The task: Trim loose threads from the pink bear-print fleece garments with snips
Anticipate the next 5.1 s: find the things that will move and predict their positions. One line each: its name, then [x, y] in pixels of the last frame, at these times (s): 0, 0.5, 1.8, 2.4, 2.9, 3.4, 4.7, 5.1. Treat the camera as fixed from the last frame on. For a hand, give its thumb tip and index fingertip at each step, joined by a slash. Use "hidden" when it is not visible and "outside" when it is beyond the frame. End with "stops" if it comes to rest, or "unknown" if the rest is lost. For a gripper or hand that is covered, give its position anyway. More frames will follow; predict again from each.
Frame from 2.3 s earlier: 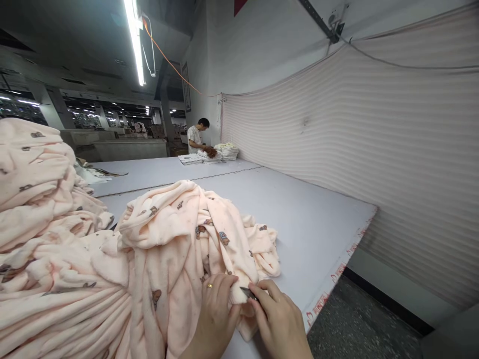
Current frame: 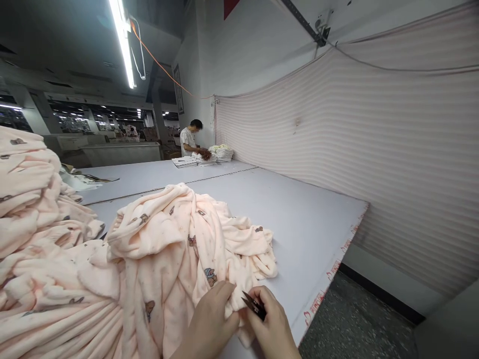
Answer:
black thread snips: [254, 305] [258, 304] [256, 308] [260, 303] [270, 311] [280, 298] [257, 305] [260, 304]
left hand: [229, 311]/[236, 305] [230, 313]/[237, 289] [223, 295]/[233, 283] [224, 296]/[230, 286] [200, 273]/[206, 269] [231, 347]/[230, 334] [229, 296]/[236, 290] [233, 302]/[239, 299]
right hand: [250, 306]/[247, 304] [255, 306]/[250, 295] [249, 308]/[240, 293] [248, 298]/[241, 292] [262, 313]/[258, 306] [268, 292]/[272, 313] [251, 307]/[244, 293] [252, 299]/[245, 297]

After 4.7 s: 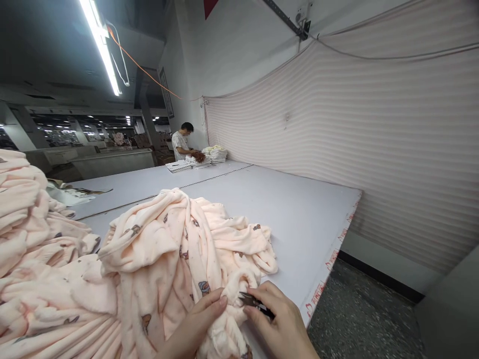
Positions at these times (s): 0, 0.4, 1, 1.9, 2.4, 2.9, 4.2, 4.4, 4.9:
black thread snips: [256, 303] [259, 302] [268, 246] [274, 288] [275, 289] [271, 288] [276, 281] [270, 279] [271, 294]
pink bear-print fleece garment: [182, 261] [183, 261] [180, 251] [179, 260] stops
left hand: [227, 297]/[235, 291] [231, 304]/[238, 300] [258, 295]/[258, 273] [251, 297]/[252, 289] [250, 299]/[251, 293] [246, 287]/[255, 282] [248, 293]/[252, 285] [242, 293]/[245, 292] [235, 299]/[236, 301]
right hand: [250, 306]/[243, 293] [251, 298]/[244, 296] [260, 245]/[258, 242] [270, 285]/[263, 283] [269, 286]/[263, 283] [266, 288]/[262, 281] [268, 278]/[267, 273] [263, 281]/[262, 278] [260, 289]/[261, 296]

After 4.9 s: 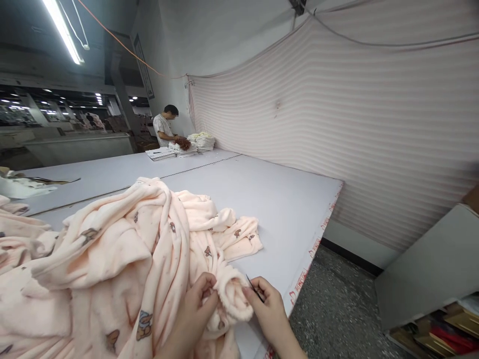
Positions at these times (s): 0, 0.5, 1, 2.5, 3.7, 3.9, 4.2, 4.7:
black thread snips: [256, 290] [253, 301] [251, 313] [252, 302] [264, 254] [259, 256] [259, 238] [277, 299]
pink bear-print fleece garment: [153, 261] [153, 264] [151, 263] [152, 260] [153, 254] [152, 252] [148, 254] [149, 270]
left hand: [218, 298]/[219, 300] [228, 308]/[232, 291] [214, 321]/[218, 326] [227, 309]/[228, 301] [251, 275]/[256, 284] [239, 298]/[238, 297] unknown
right hand: [245, 286]/[246, 293] [249, 302]/[240, 295] [256, 320]/[247, 301] [245, 302]/[242, 302] [257, 252]/[253, 260] [251, 250]/[247, 255] [255, 236]/[252, 230] [267, 296]/[260, 288]

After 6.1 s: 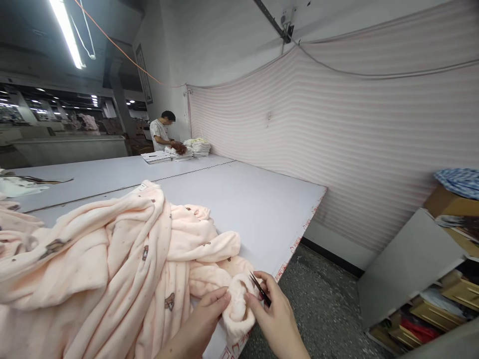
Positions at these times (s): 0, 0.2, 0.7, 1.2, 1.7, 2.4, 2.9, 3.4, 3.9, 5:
black thread snips: [260, 290] [257, 306] [253, 313] [252, 309] [251, 305] [248, 310] [242, 317] [240, 319] [240, 318] [250, 294]
left hand: [234, 292]/[244, 292] [219, 304]/[222, 284] [218, 325]/[226, 311] [237, 350]/[237, 339] [232, 317]/[232, 304] [219, 305]/[230, 300] [219, 309]/[228, 307] [217, 308]/[229, 311] [217, 311]/[225, 317] [234, 300]/[230, 286]
right hand: [251, 294]/[251, 280] [254, 309]/[248, 302] [250, 309]/[243, 303] unknown

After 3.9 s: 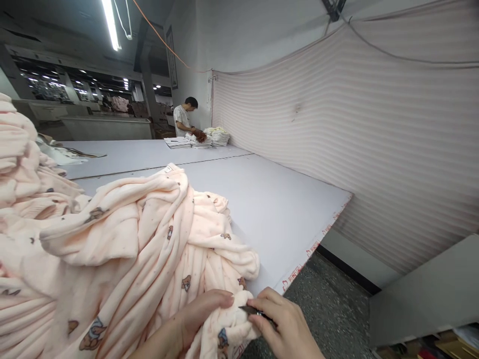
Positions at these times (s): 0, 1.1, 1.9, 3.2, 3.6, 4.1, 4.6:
black thread snips: [257, 313] [266, 291] [267, 295] [272, 260] [287, 271] [267, 300] [166, 279]
pink bear-print fleece garment: [165, 251] [167, 248] [168, 251] [162, 243] [171, 261] [171, 288] [125, 299]
left hand: [233, 301]/[241, 309] [251, 294]/[247, 280] [242, 289]/[248, 286] [253, 289]/[253, 287] [237, 344]/[236, 301] [127, 349]/[116, 311] [73, 274]/[54, 251]
right hand: [252, 315]/[244, 307] [255, 287]/[251, 282] [260, 295]/[257, 287] [266, 255]/[259, 257] [277, 268]/[273, 264] [261, 302]/[254, 292] [147, 287]/[150, 269]

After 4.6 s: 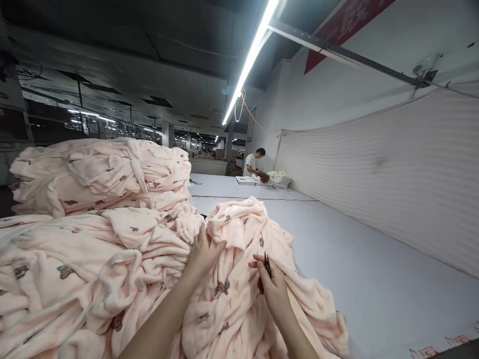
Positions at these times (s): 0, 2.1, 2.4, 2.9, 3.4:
black thread snips: [267, 265] [277, 216] [275, 211] [281, 205] [284, 200]
pink bear-print fleece garment: [243, 267] [263, 219] [261, 217] [261, 204] [262, 203]
left hand: [224, 241]/[216, 228] [254, 237]/[254, 238] [249, 221]/[247, 217] [268, 211]/[267, 203] [271, 205]/[272, 206]
right hand: [261, 262]/[255, 257] [274, 215]/[270, 213] [274, 211]/[269, 208] [278, 199]/[273, 205] [278, 199]/[276, 201]

